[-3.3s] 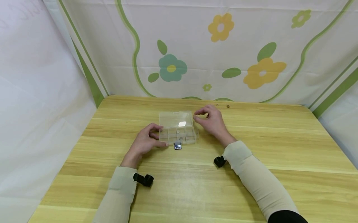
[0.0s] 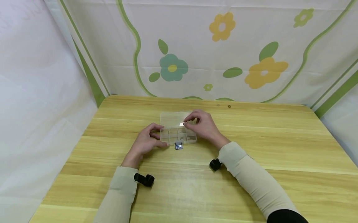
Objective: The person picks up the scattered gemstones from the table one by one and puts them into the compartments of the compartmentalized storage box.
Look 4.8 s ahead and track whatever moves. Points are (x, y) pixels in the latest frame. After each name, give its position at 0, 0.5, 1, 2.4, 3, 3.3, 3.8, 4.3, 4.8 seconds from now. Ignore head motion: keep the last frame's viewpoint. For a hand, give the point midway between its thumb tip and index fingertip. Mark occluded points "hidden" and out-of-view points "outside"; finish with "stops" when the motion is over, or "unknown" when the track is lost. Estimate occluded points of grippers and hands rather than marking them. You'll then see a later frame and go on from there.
right hand: (184, 124) (190, 122) (195, 122) (211, 114) (215, 111) (217, 109) (220, 106) stops

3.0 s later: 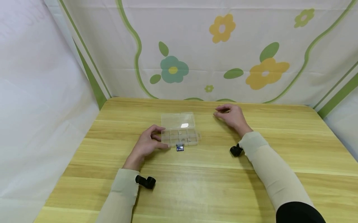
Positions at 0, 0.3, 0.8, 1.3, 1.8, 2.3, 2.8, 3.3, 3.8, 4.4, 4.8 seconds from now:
small amber gemstone: hidden hidden hidden hidden (217, 108) (215, 108) (214, 109) (211, 111) (209, 114) (206, 117) (205, 117)
right hand: (216, 112) (218, 110) (221, 108) (221, 105) (220, 106) (219, 107) (217, 109) (213, 111) (211, 114) (208, 117) (207, 118)

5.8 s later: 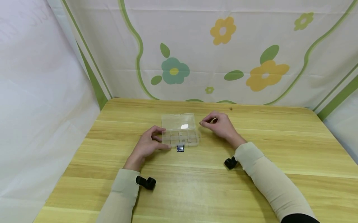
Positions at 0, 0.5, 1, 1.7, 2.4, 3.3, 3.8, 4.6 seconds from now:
small amber gemstone: (200, 123) (197, 128) (196, 133) (189, 135) (180, 138) (177, 140) (178, 140) hidden
right hand: (201, 123) (198, 128) (197, 135) (190, 136) (181, 139) (177, 141) (178, 141) (182, 138)

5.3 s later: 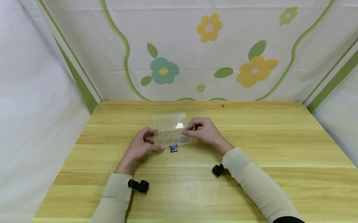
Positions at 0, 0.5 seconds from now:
right hand: (184, 133) (191, 129)

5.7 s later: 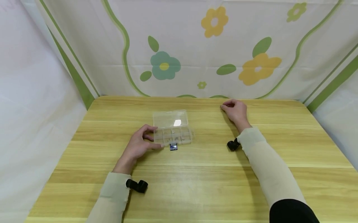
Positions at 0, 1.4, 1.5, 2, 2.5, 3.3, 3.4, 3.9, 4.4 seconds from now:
small dark brown gemstone: (221, 106) (206, 120) (206, 120) (202, 124) (199, 126) (183, 131) (180, 132) (170, 136) (163, 138)
right hand: (223, 105) (207, 120) (207, 120) (204, 124) (200, 126) (183, 132) (181, 133) (170, 137) (163, 140)

